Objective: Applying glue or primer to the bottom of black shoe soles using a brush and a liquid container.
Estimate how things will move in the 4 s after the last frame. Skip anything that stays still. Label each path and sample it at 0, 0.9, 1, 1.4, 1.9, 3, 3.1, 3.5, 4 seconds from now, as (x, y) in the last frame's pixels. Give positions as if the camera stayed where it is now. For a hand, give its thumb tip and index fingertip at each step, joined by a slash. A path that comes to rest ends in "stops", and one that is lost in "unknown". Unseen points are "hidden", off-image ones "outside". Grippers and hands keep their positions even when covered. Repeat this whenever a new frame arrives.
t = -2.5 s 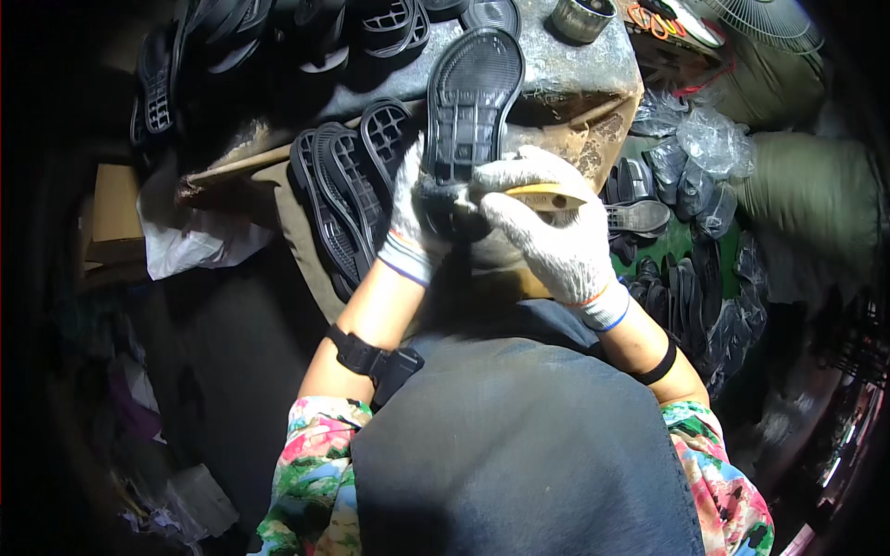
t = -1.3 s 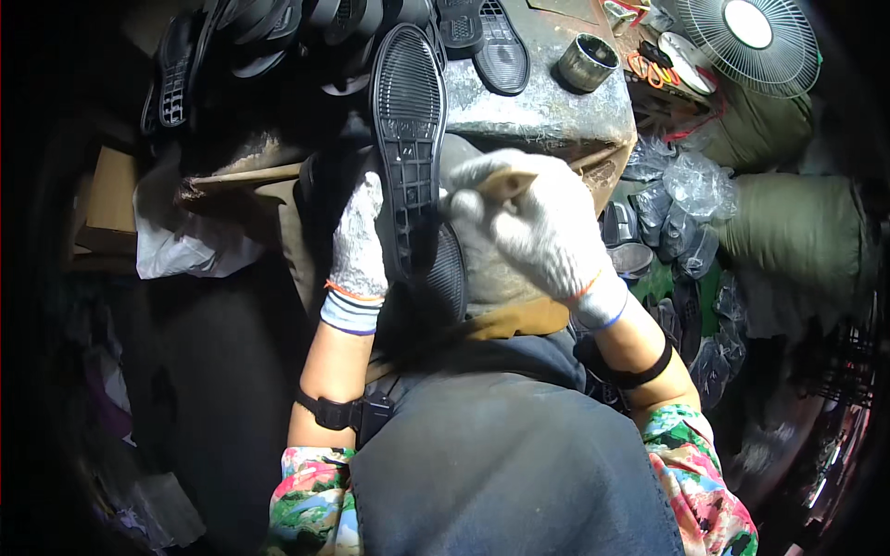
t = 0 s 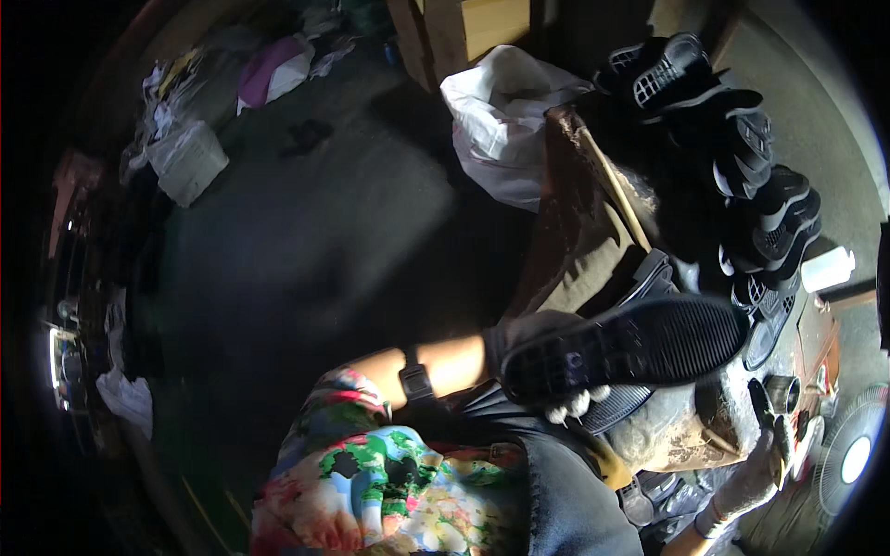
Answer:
wooden-handled brush: (776, 428) (747, 424) (754, 441) (775, 467) (807, 428) (807, 401) (806, 417) stops
black shoe sole: (623, 349) (369, 123) (369, 123) hidden hidden hidden hidden hidden hidden
black shoe sole: (619, 400) (619, 400) (619, 400) (619, 400) (635, 379) (767, 340) (767, 350) (753, 372) (735, 374)
left hand: (596, 330)/(619, 368) (476, 239)/(503, 244) (504, 232)/(527, 240) (617, 282)/(627, 272) (656, 351)/(669, 363) (734, 320)/(752, 363) (731, 324)/(752, 374) (724, 338)/(737, 387) (711, 326)/(722, 387)
right hand: (764, 442)/(778, 429) (750, 448)/(762, 436) (752, 461)/(766, 450) (773, 472)/(788, 462) (808, 429)/(814, 426) (812, 416)/(812, 407) (809, 430)/(809, 422) stops

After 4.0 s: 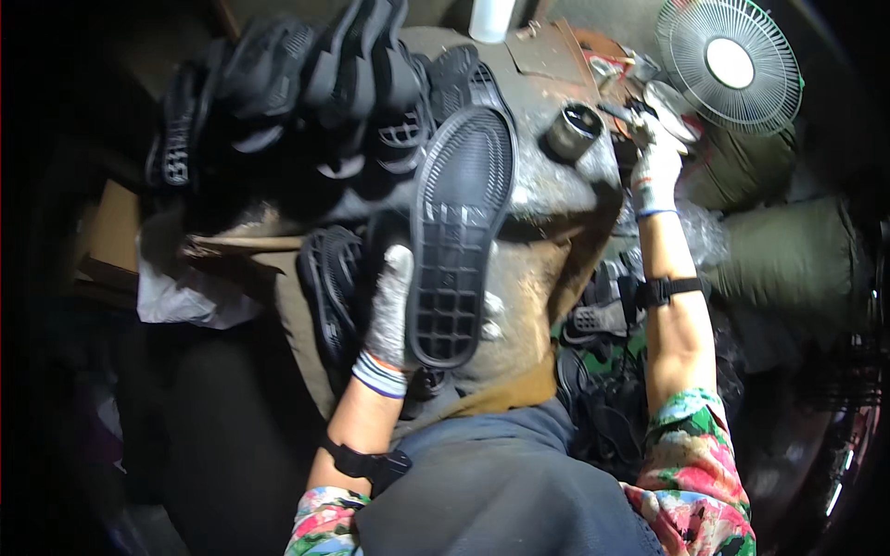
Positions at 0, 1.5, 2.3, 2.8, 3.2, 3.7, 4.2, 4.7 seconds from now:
wooden-handled brush: (633, 120) (568, 132) (524, 242) (522, 249) (574, 186) (525, 193) (529, 194) (513, 186)
black shoe sole: (459, 234) (458, 230) (474, 218) (453, 223) (472, 252) (473, 273) (470, 272) (461, 275)
left hand: (378, 247)/(474, 249) (400, 235)/(465, 240) (426, 214)/(482, 211) (425, 247)/(434, 208) (456, 283)/(471, 249) (427, 276)/(478, 271) (426, 270)/(476, 270) (418, 274)/(472, 277)
right hand: (647, 121)/(642, 114) (592, 145)/(584, 122) (520, 241)/(511, 225) (508, 262)/(504, 242) (560, 189)/(561, 177) (509, 203)/(500, 185) (521, 203)/(525, 195) (505, 183)/(506, 182)

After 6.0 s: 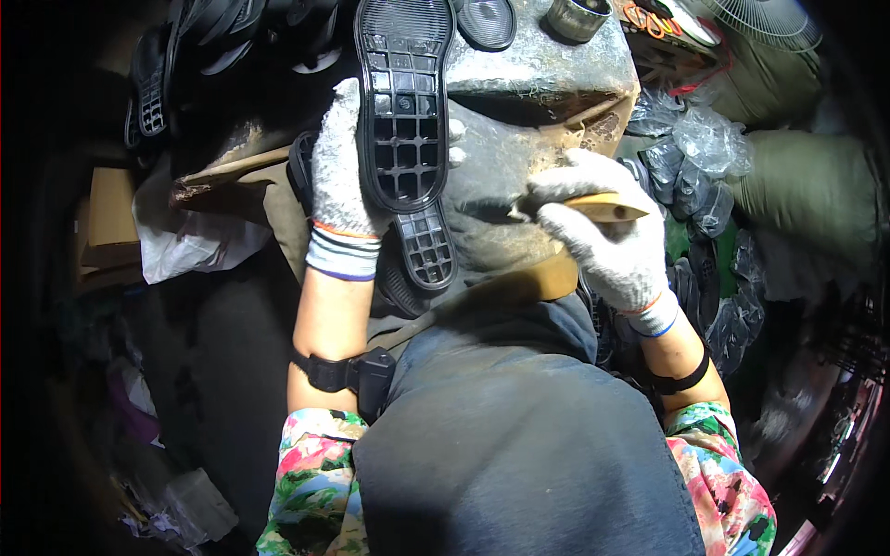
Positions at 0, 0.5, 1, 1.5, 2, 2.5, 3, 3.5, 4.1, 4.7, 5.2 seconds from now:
wooden-handled brush: (559, 208) (484, 174) (515, 72) (525, 98) (590, 49) (558, 84) outside outside outside (554, 57) (539, 153)
black shoe sole: (405, 95) (400, 102) (407, 117) (399, 218) (213, 322) hidden hidden hidden hidden hidden hidden
black shoe sole: (421, 239) (421, 239) (421, 239) (421, 239) (421, 239) (421, 239) (404, 168) (409, 125) (476, 84) (484, 123) (437, 54)
left hand: (346, 93)/(426, 88) (391, 137)/(390, 106) (371, 177)/(397, 155) (390, 263)/(433, 251) (212, 355)/(224, 306) (217, 246)/(235, 208) (419, 248)/(385, 241) (406, 215)/(386, 195) (404, 118)/(492, 118) (420, 145)/(498, 163) (394, 73)/(456, 65)
right hand: (538, 218)/(538, 189) (467, 184)/(468, 160) (476, 88)/(491, 79) (517, 116)/(515, 95) (606, 67)/(602, 40) (541, 96)/(539, 68) outside outside outside (559, 50)/(538, 40) (521, 165)/(517, 135)

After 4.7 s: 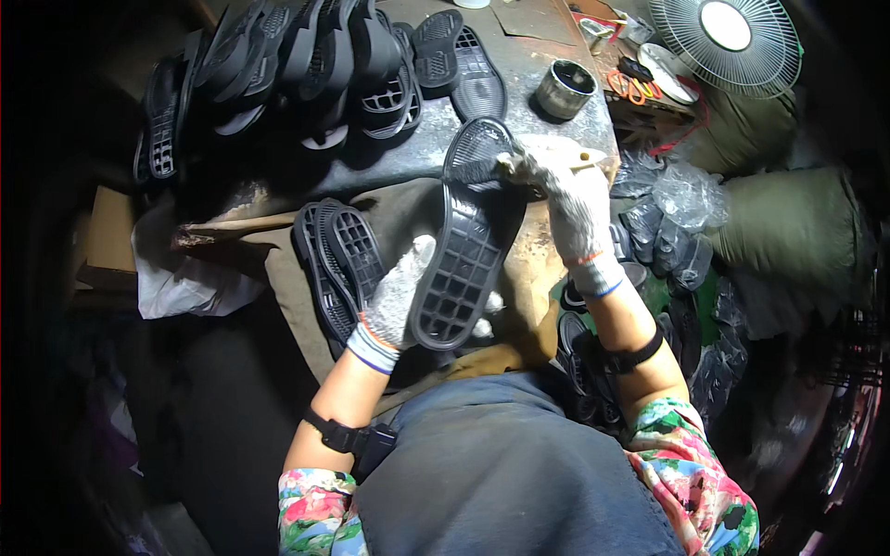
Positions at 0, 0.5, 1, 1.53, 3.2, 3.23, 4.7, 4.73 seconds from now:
wooden-handled brush: (531, 164) (512, 260) (550, 162) (506, 169) (513, 281) (515, 282) (476, 291) (479, 292)
black shoe sole: (469, 236) (447, 180) (449, 210) (463, 253) (452, 167) (448, 163) (438, 189) (440, 188)
left hand: (414, 237)/(480, 255) (396, 179)/(448, 175) (421, 213)/(461, 212) (416, 252)/(468, 253) (390, 173)/(459, 159) (386, 169)/(456, 155) (410, 208)/(466, 186) (416, 204)/(471, 185)
right hand: (536, 157)/(519, 147) (498, 270)/(495, 244) (534, 170)/(534, 158) (490, 177)/(481, 159) (502, 291)/(498, 271) (507, 291)/(502, 272) (464, 295)/(463, 274) (469, 301)/(468, 281)

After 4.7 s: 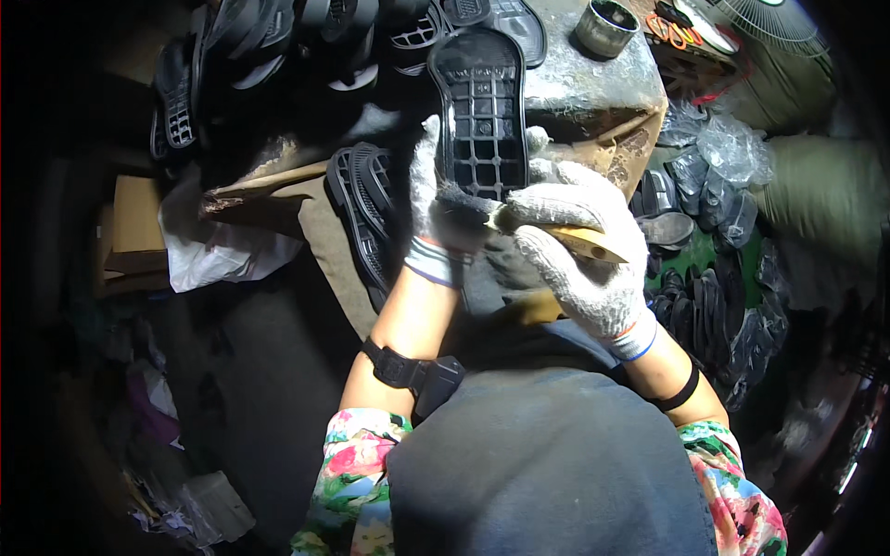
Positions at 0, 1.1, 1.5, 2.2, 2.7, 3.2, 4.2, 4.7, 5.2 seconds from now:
wooden-handled brush: (535, 227) (540, 205) (587, 124) (607, 145) (587, 139) (660, 80) (636, 14) (670, 9) (587, 23)
black shoe sole: (481, 125) (454, 122) (477, 179) (440, 273) hidden hidden hidden hidden hidden
black shoe sole: (380, 192) (380, 192) (380, 192) (380, 192) (380, 192) (404, 237) (542, 74) (506, 72) (534, 114)
left hand: (457, 137)/(516, 117) (414, 146)/(462, 138) (422, 201)/(465, 184) (374, 285)/(404, 289) (199, 360)/(201, 314) (417, 244)/(398, 229) (444, 150)/(445, 81) (454, 79)/(536, 70) (486, 119)/(545, 134)
right hand: (524, 237)/(522, 213) (522, 217)/(525, 198) (567, 127)/(574, 110) (597, 156)/(581, 124) (590, 152)/(584, 114) (658, 83)/(654, 60) (651, 15)/(643, 1) (689, 16)/(681, 8) (593, 38)/(572, 10)

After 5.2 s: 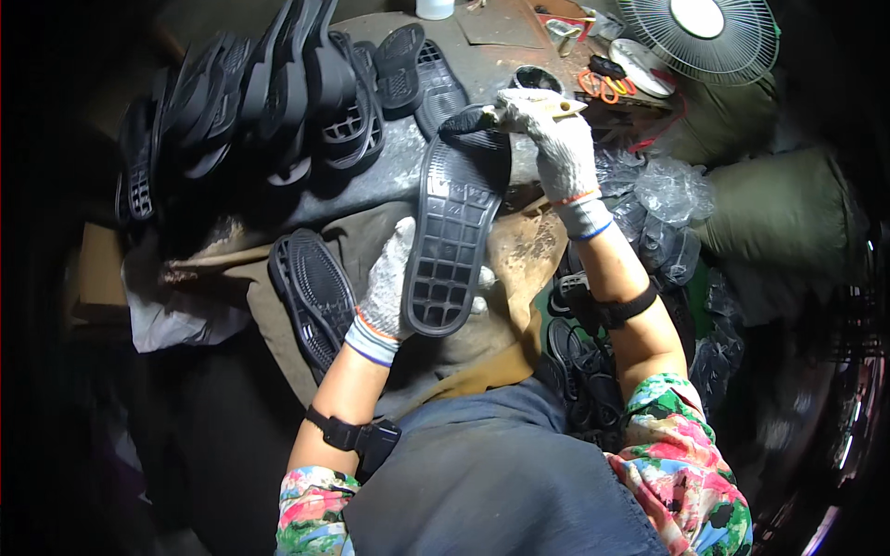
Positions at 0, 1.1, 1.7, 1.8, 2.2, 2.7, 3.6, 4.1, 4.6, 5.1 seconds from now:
wooden-handled brush: (517, 114) (529, 172) (490, 208) (473, 207) (492, 210) (532, 166) (451, 213) (442, 292) (437, 264) (490, 319)
black shoe sole: (456, 222) (416, 222) (431, 278) (429, 277) (434, 285) (437, 263) (425, 254) (411, 234) (401, 231) (385, 230)
left hand: (411, 230)/(470, 232) (401, 276)/(399, 223) (386, 276)/(436, 270) (387, 277)/(437, 270) (398, 272)/(446, 271) (403, 277)/(448, 270) (389, 257)/(434, 253) (383, 246)/(418, 231) (363, 233)/(410, 220) (338, 221)/(392, 219)
right hand: (522, 127)/(502, 103) (514, 180)/(508, 167) (471, 216)/(462, 198) (461, 214)/(452, 197) (478, 213)/(483, 209) (537, 167)/(535, 153) (448, 212)/(444, 202) (441, 292)/(438, 273) (425, 275)/(422, 252) (473, 330)/(469, 311)

